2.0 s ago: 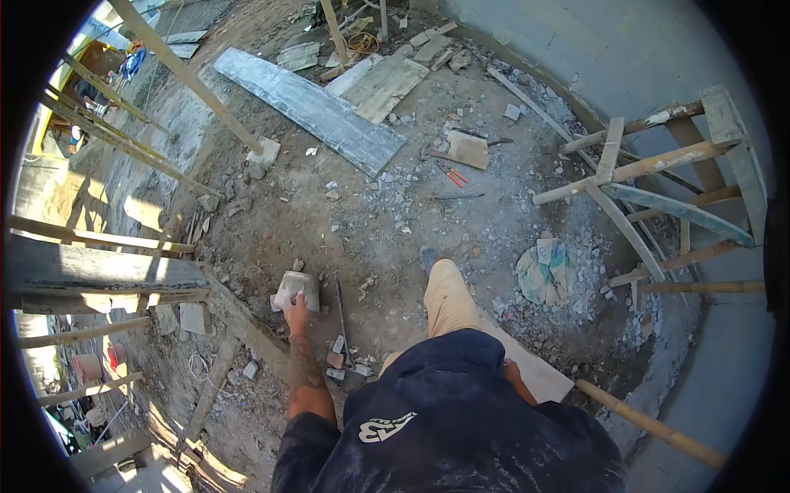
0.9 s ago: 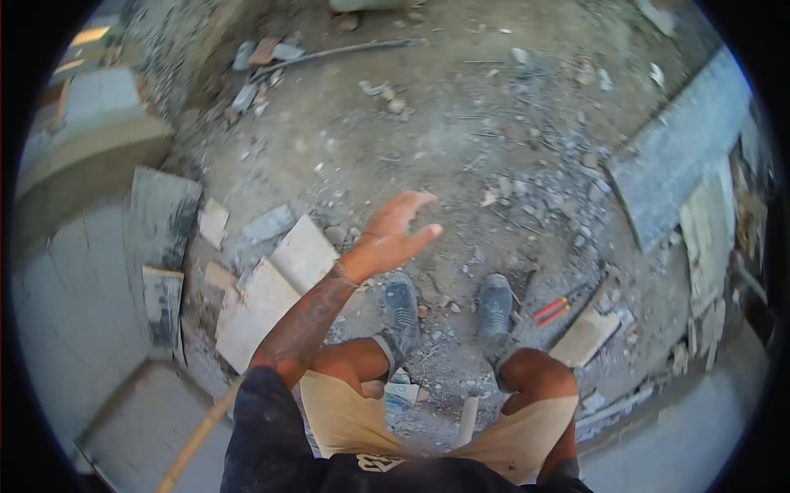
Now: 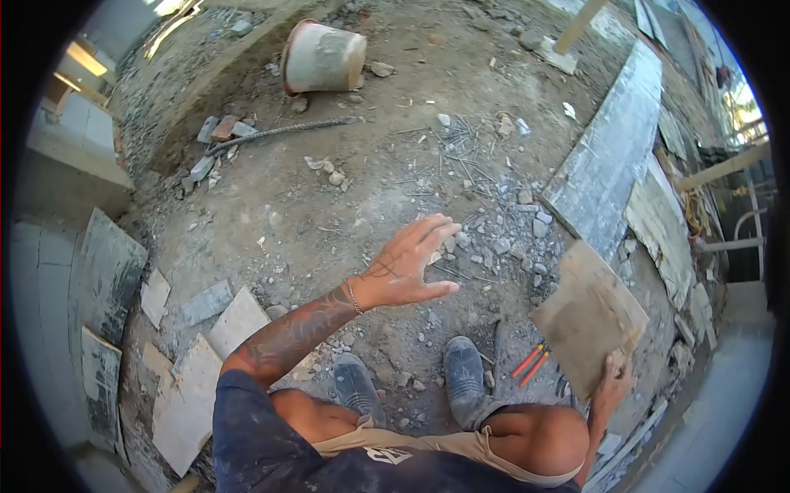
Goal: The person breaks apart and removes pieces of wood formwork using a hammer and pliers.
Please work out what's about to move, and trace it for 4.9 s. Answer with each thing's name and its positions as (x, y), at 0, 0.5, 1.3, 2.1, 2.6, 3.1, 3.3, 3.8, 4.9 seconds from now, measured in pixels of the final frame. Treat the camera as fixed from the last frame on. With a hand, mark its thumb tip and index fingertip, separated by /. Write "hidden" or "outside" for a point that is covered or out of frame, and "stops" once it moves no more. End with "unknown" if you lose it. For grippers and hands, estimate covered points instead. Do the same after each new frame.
small square plywood piece with a broken corner: (590, 316) (423, 312) (452, 255) (445, 315) (431, 311) (424, 317) stops
claw hammer: hidden (576, 333) (578, 334) (577, 325) (504, 315) (455, 313) (440, 332) (433, 328) (464, 315)
left hand: (452, 290)/(455, 234) (397, 316)/(401, 287) (423, 258)/(425, 233) (425, 313)/(421, 296) (406, 306)/(400, 287) (406, 310)/(401, 290) (408, 309)/(404, 292) (405, 306)/(403, 289) (412, 309)/(407, 295)
right hand: (607, 358)/(610, 359) (492, 300)/(496, 287) (552, 359)/(567, 356) (561, 338)/(570, 339) (508, 347)/(516, 335) (468, 342)/(473, 341) (457, 347)/(462, 339) (457, 342)/(466, 340) (476, 337)/(485, 335)

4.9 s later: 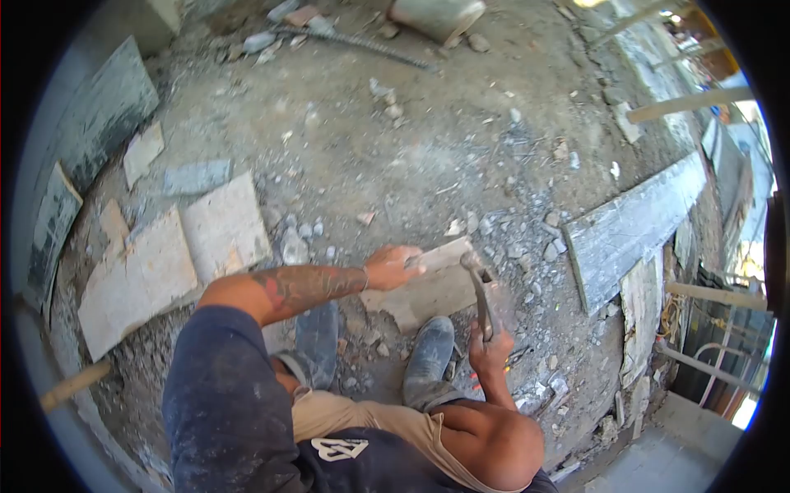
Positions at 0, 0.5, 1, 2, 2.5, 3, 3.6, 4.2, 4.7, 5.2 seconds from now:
small square plywood piece with a broken corner: (430, 285) (552, 326) (542, 302) (553, 301) (546, 294) (499, 262) (512, 274) (512, 274) (429, 255) (372, 238)
claw hammer: (480, 296) (553, 336) (508, 328) (514, 319) (508, 317) (470, 317) (472, 333) (509, 354) (509, 362) (508, 361)
left hand: (420, 269)/(417, 254) (476, 291)/(485, 283) (452, 289)/(468, 297) (460, 295)/(471, 300) (458, 295)/(467, 299) (408, 258)/(420, 263) (461, 312)/(465, 306) (548, 232)/(564, 193) (404, 252)/(378, 243) (331, 240)/(336, 234)
right hand: (474, 324)/(481, 325) (540, 355)/(538, 359) (529, 346)/(538, 341) (539, 343)/(547, 339) (542, 341)/(545, 340) (483, 341)/(486, 331) (485, 355)/(488, 346) (503, 374)/(500, 375) (511, 359)/(510, 366) (510, 344)/(511, 350)

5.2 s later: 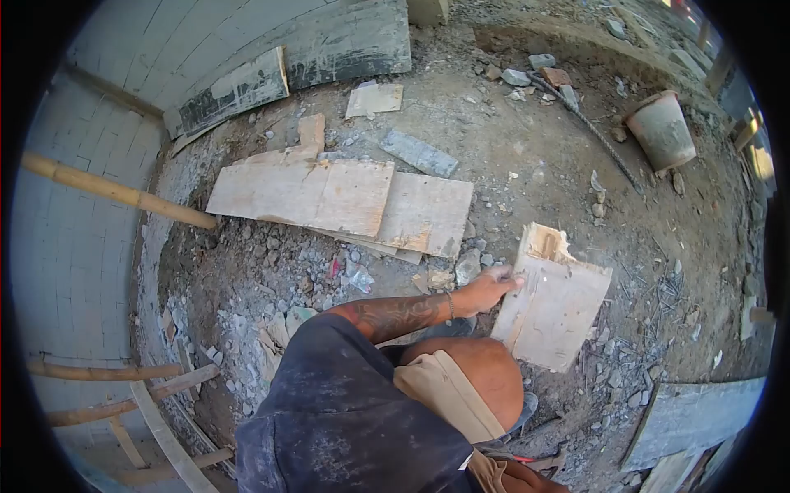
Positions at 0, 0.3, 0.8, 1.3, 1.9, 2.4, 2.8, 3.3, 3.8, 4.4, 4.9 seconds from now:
small square plywood piece with a broken corner: (553, 302) (365, 188) (325, 193) (369, 212) stops
claw hammer: (543, 465) (542, 464) (539, 463) (526, 444) (526, 463) (526, 463) (526, 463) (526, 463) (526, 463) (526, 463) (540, 469)
long pale plywood board with ragged edges: (669, 475) (669, 475) (669, 475) (669, 475) (669, 475) (673, 481) (676, 488) hidden (636, 381) (569, 364) (627, 347)
left hand: (519, 283)/(520, 280) (319, 210)/(327, 204) (338, 203)/(314, 197) (505, 159)/(492, 138) (480, 156)/(481, 130) unknown
right hand: (557, 451)/(553, 458) (563, 442)/(560, 449) (529, 458)/(525, 465) (511, 442)/(513, 453) (611, 487)/(605, 490) unknown

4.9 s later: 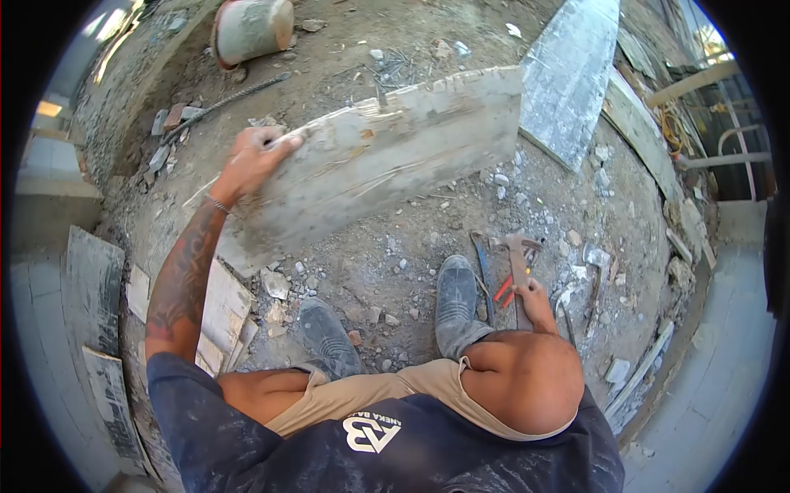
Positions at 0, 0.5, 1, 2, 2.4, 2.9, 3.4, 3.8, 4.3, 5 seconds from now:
claw hammer: (520, 271) (513, 221) (461, 221) (451, 224) (454, 219) (470, 228) (581, 230) (589, 237) (533, 221) (403, 197)
long pale plywood board with ragged edges: (370, 158) (430, 243) (425, 243) (427, 244) (425, 244) (427, 245) (432, 208) (363, 173) (302, 238) (290, 275)
left hand: (301, 143)/(280, 158) (409, 220)/(392, 218) (413, 227)/(396, 215) (409, 236)/(395, 220) (408, 235)/(394, 217) (407, 231)/(396, 215) (407, 220)/(412, 215) (321, 194)/(315, 184) (244, 281)/(243, 273) (286, 320)/(285, 313)
right hand: (516, 285)/(516, 285) (510, 262)/(516, 251) (471, 259)/(479, 236) (458, 257)/(463, 245) (462, 252)/(468, 241) (475, 262)/(480, 255) (568, 256)/(563, 263) (573, 251)/(567, 254) (525, 244)/(522, 249) (412, 194)/(416, 191)

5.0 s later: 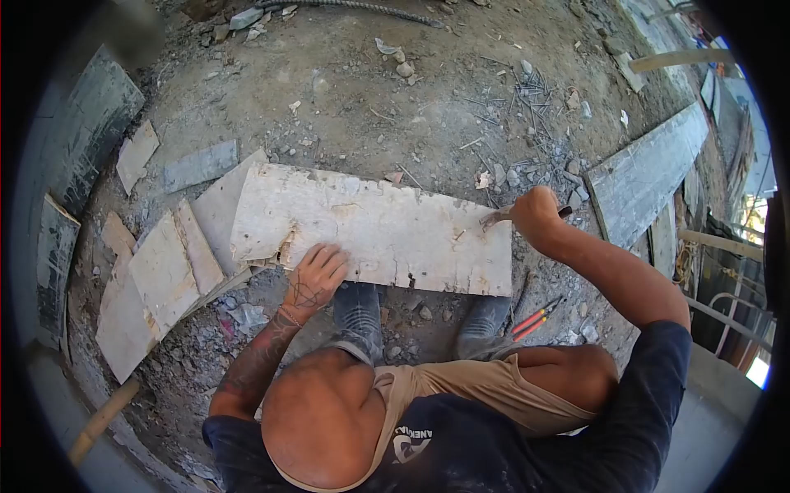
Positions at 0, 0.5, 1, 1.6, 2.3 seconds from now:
claw hammer: (512, 216) (493, 224) (496, 227) (488, 233) (540, 253)
long pale plywood board with ragged edges: (373, 230) (358, 226) (373, 228) (386, 230) (413, 231)
left hand: (339, 275)/(341, 267) (384, 274)/(373, 227) (393, 265)/(382, 209) (399, 266)/(389, 214) (436, 238)/(441, 201)
right hand: (525, 220)/(528, 218) (509, 223)/(512, 224) (516, 228)/(521, 232) (513, 234)/(516, 233) (560, 278)/(561, 265)

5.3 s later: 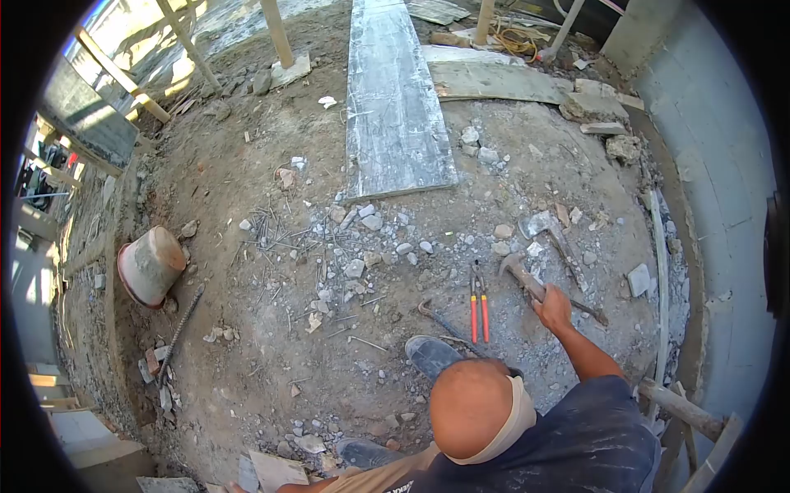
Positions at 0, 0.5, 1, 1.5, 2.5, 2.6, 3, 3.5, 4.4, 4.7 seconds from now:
long grey-green plywood board with an orange chipped patch: (500, 83) (500, 83) (500, 83) (469, 79) (517, 140) (545, 158) (560, 175) (342, 252) (343, 276) (343, 276)

